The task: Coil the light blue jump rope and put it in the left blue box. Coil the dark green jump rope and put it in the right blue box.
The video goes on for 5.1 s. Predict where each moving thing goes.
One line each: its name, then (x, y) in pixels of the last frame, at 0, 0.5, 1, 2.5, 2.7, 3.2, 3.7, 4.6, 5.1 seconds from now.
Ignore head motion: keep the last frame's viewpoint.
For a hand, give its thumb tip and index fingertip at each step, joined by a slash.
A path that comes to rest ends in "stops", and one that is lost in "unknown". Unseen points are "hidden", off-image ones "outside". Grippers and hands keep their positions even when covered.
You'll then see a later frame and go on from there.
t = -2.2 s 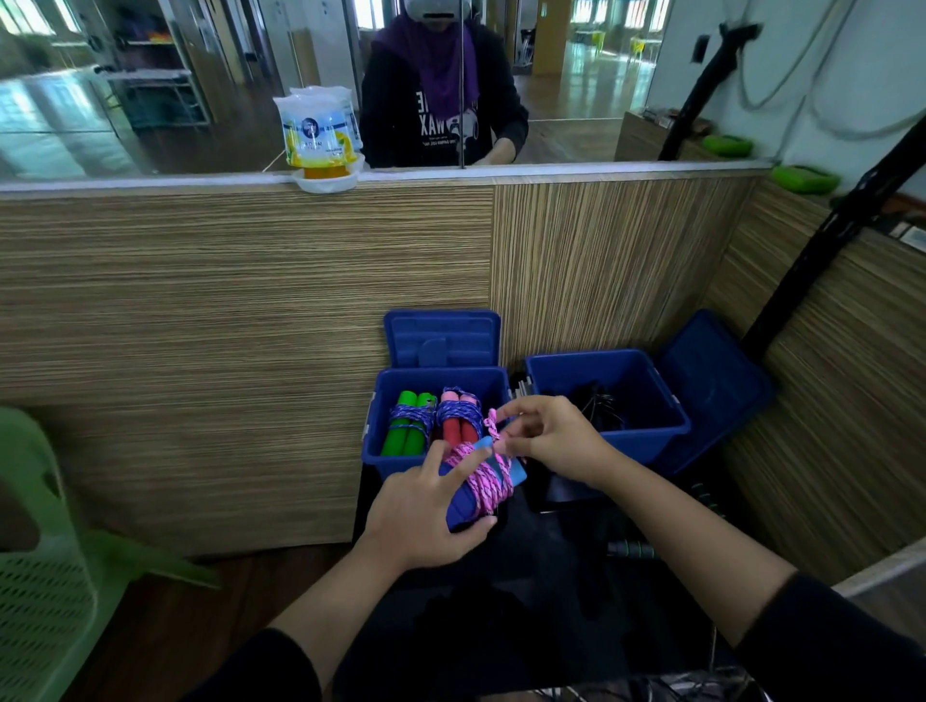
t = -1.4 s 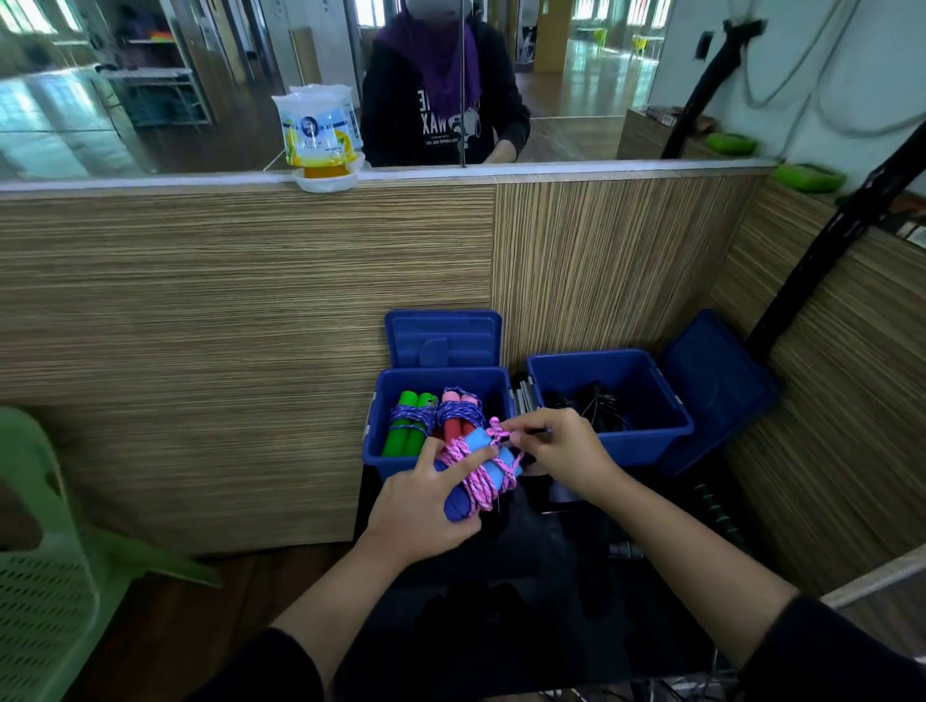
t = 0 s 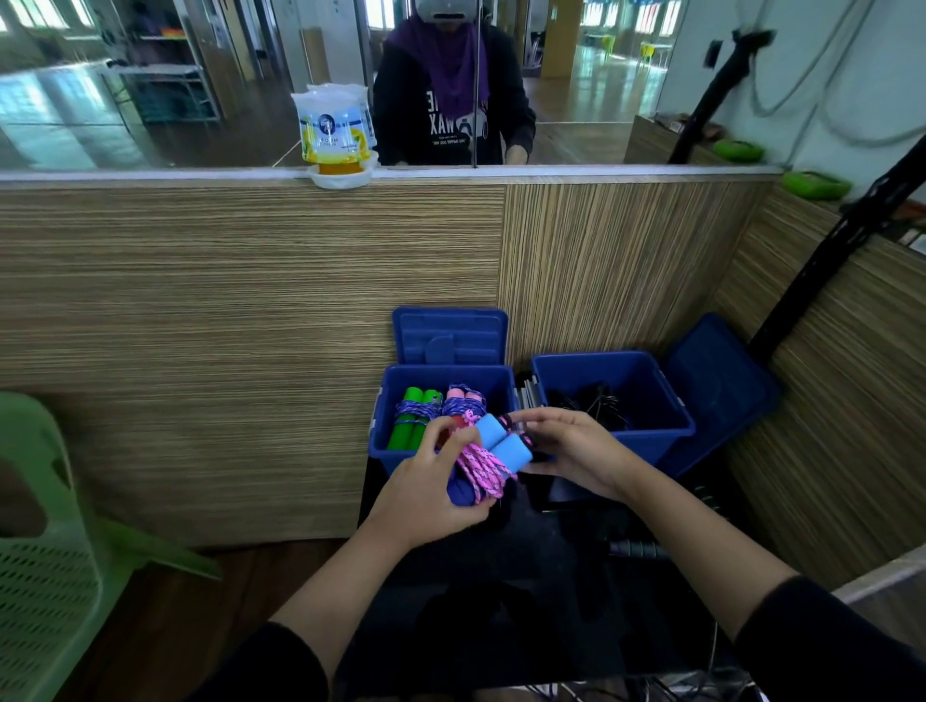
blue-handled jump rope with pink cord: (485, 463) (490, 462) (485, 464) (483, 400) (482, 403) (486, 414) (491, 420) stops
black jump rope with grey-ringed handles: hidden (663, 509) (663, 509) (663, 509) (663, 509) (663, 509) (663, 509) (663, 509) (686, 557)
left hand: (495, 504)/(480, 442) (482, 436)/(481, 414) (472, 441)/(468, 414) (466, 419)/(462, 391) (467, 422)/(462, 389) (472, 427)/(462, 392) (486, 437)/(479, 423) (645, 510)/(643, 477) (644, 513)/(671, 495)
right hand: (528, 428)/(504, 424) (496, 436)/(503, 391) (479, 503)/(495, 415) (480, 425)/(489, 389) (480, 418)/(489, 400) (482, 425)/(489, 390) (515, 439)/(524, 410) (706, 558)/(713, 528) (749, 650)/(730, 620)

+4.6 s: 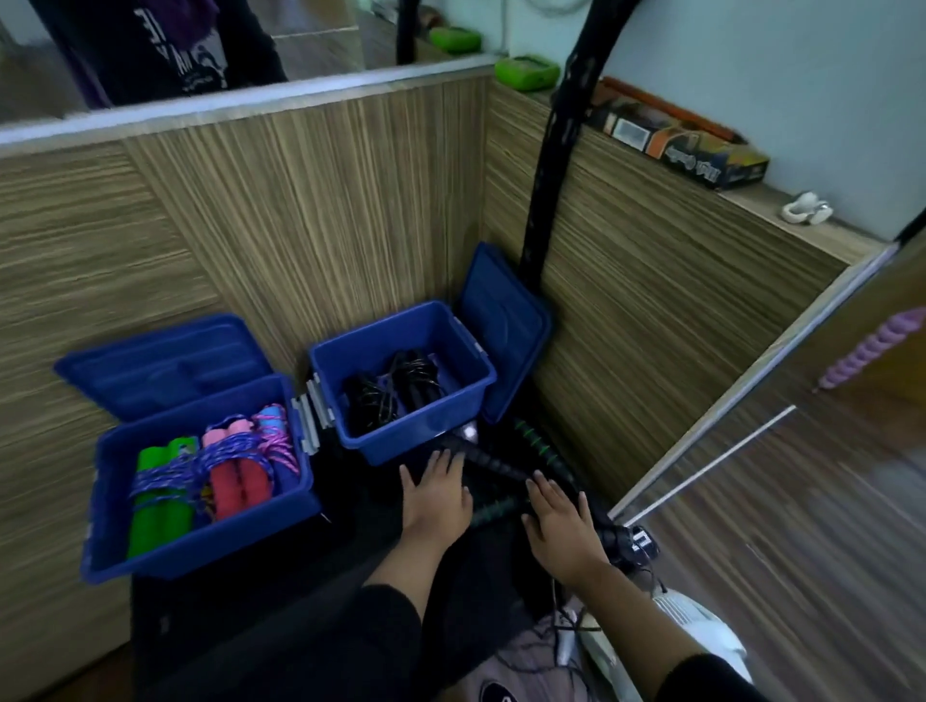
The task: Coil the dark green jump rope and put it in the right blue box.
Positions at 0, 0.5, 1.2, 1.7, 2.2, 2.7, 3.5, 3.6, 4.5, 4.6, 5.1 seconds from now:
black jump rope with grey-ringed handles: (495, 466) (522, 498) (481, 531) (342, 597) (323, 627) (334, 629) (319, 647) (315, 651) (264, 551) (255, 547) (113, 503)
left hand: (463, 483)/(457, 445) (473, 475)/(496, 443) (408, 531)/(434, 492) (278, 648)/(299, 596) outside/(280, 679) outside/(305, 625) (304, 694)/(306, 627) (307, 689)/(306, 624) (265, 573)/(247, 527) (250, 561)/(232, 515) (66, 475)/(14, 449)
right hand: (527, 510)/(530, 472) (583, 572)/(566, 545) (559, 563)/(551, 520) (373, 592)/(360, 558) (364, 625)/(345, 602) (372, 662)/(340, 591) (349, 612)/(346, 598) (343, 607)/(340, 594) (263, 498)/(250, 480) (255, 493)/(253, 469) (184, 579)/(177, 612)

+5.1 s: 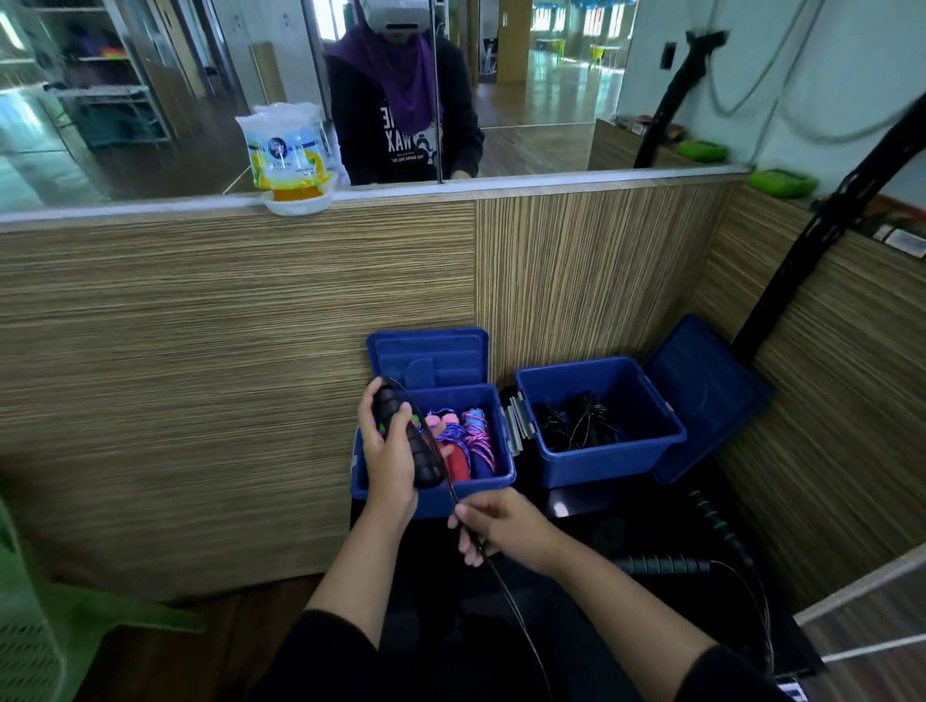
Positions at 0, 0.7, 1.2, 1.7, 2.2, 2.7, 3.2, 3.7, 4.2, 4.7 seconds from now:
black jump rope with grey-ringed handles: (409, 437) (420, 440) (520, 481) (394, 404) (468, 471) (487, 495) (492, 466) (391, 400) (480, 495) (461, 466)
left hand: (412, 405)/(389, 379) (435, 429)/(443, 401) (520, 502)/(511, 434) (400, 386)/(382, 375) (462, 471)/(455, 442) (501, 522)/(479, 450) (496, 490)/(483, 445) (402, 398)/(380, 388) (471, 508)/(461, 467) (470, 490)/(463, 438)
right hand: (457, 505)/(451, 527) (504, 445)/(505, 462) (497, 428)/(486, 438) (448, 537)/(438, 545) (476, 462)/(468, 465) (491, 461)/(482, 449) (500, 432)/(477, 441) (459, 541)/(458, 556) (480, 440)/(474, 446) (473, 468)/(460, 464)

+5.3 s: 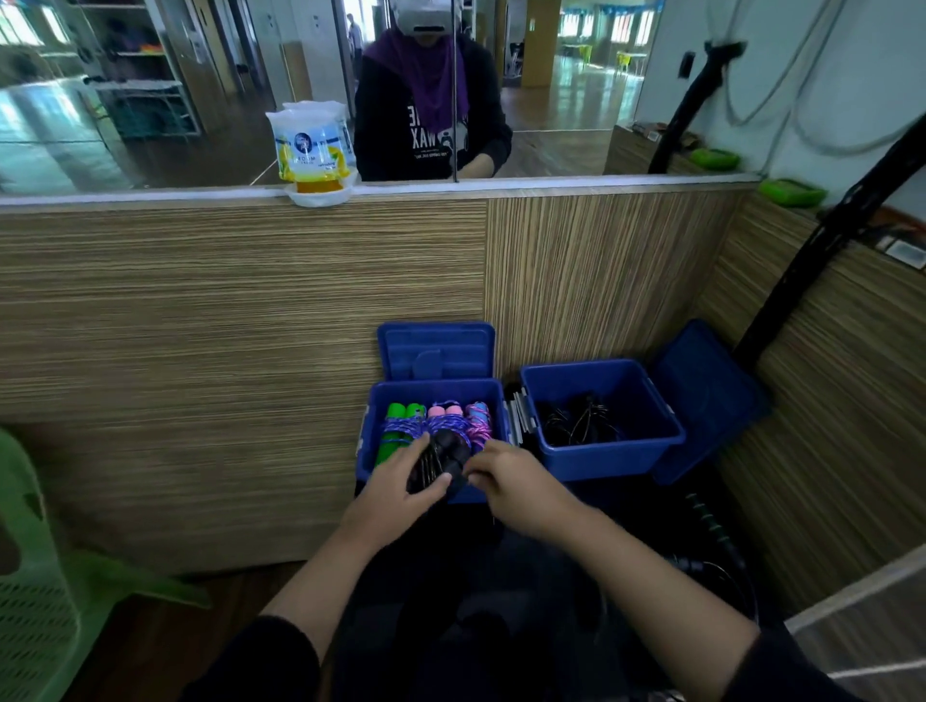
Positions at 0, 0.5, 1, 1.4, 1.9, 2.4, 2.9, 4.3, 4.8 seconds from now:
black jump rope with grey-ringed handles: (438, 463) (475, 500) (441, 433) (423, 442) (470, 495) (477, 476) (438, 437) (469, 450) (464, 466)
left hand: (449, 477)/(427, 436) (499, 532)/(483, 459) (455, 443)/(438, 396) (436, 449)/(423, 408) (488, 520)/(467, 440) (471, 483)/(463, 437) (431, 443)/(425, 413) (494, 463)/(471, 429) (495, 469)/(466, 446)
right hand: (471, 471)/(461, 472) (483, 472)/(476, 450) (465, 481)/(463, 484) (450, 505)/(447, 509) (473, 489)/(465, 462) (481, 444)/(457, 456) (477, 483)/(464, 469) (503, 470)/(504, 462) (499, 474)/(485, 454)

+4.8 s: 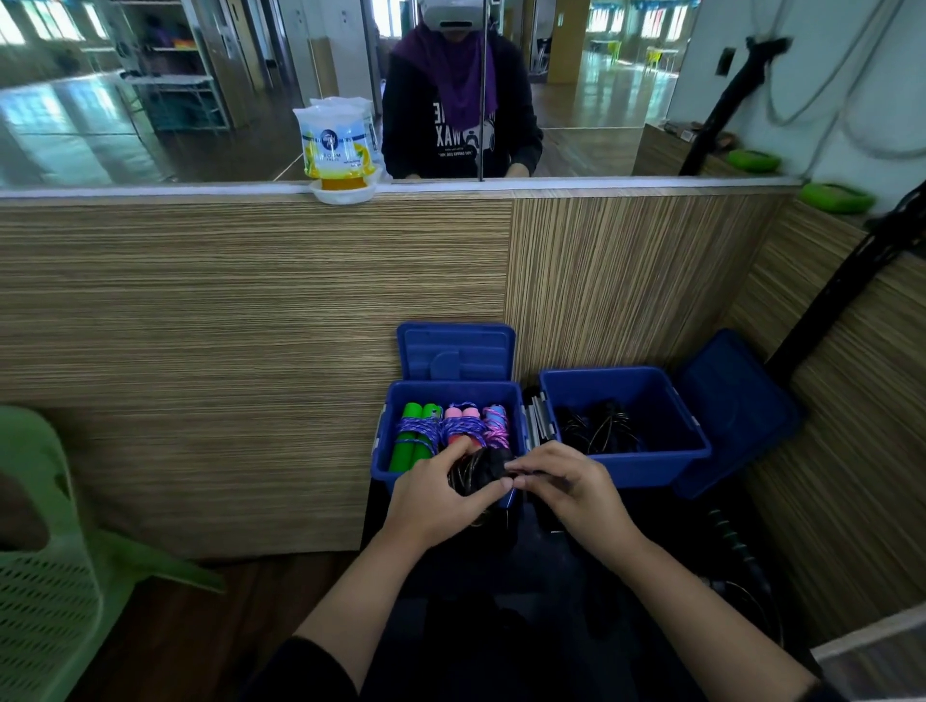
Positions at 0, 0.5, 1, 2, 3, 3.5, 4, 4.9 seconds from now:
black jump rope with grey-ringed handles: (482, 473) (497, 483) (506, 499) (504, 469) (512, 486) (490, 467) (516, 476) (647, 426)
left hand: (513, 479)/(484, 452) (517, 484)/(509, 448) (508, 504)/(513, 459) (509, 478)/(495, 417) (521, 497)/(521, 431) (488, 449)/(474, 420) (509, 459)/(498, 440) (619, 414)/(615, 391)
right hand: (517, 483)/(504, 463) (533, 464)/(520, 462) (518, 471)/(529, 468) (519, 450)/(509, 430) (520, 460)/(507, 446) (489, 494)/(495, 455) (526, 487)/(528, 445) (666, 429)/(674, 412)

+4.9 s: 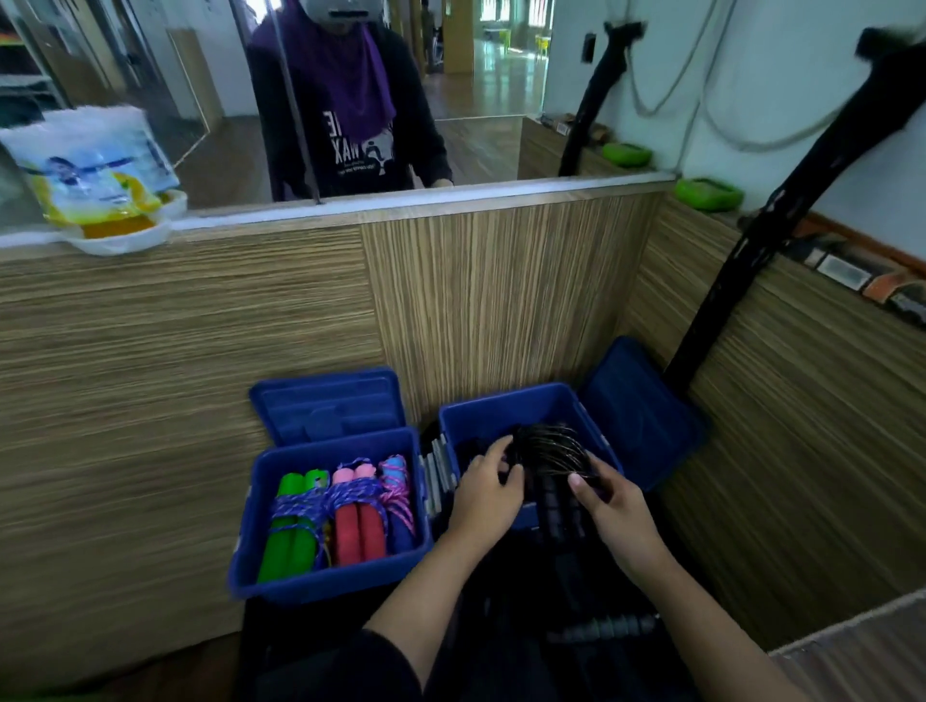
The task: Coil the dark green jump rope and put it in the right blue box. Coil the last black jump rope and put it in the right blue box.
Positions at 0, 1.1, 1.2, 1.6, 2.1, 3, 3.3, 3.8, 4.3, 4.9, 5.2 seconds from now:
black jump rope with grey-ringed handles: (551, 466) (545, 434) (544, 439) (546, 449) (553, 450) stops
black jump rope with green-ringed handles: (603, 630) (603, 630) (603, 630) (603, 630) (603, 630) (619, 627) (621, 632) (515, 661) (484, 683) (481, 691) (477, 697)
left hand: (518, 462)/(513, 432) (540, 465)/(526, 433) (539, 464)/(522, 430) (542, 465)/(528, 427) (555, 489)/(548, 456) (602, 637)/(604, 591) (588, 640)/(602, 600) (498, 701)/(504, 661) outside/(469, 647) outside/(455, 651) outside/(462, 659)
right hand: (568, 476)/(576, 448) (554, 443)/(558, 413) (550, 445)/(558, 417) (551, 462)/(554, 426) (571, 481)/(575, 453) (665, 590)/(676, 556) (670, 600)/(666, 564) (554, 651)/(535, 630) (501, 689)/(491, 640) outside/(507, 682) outside/(522, 700)

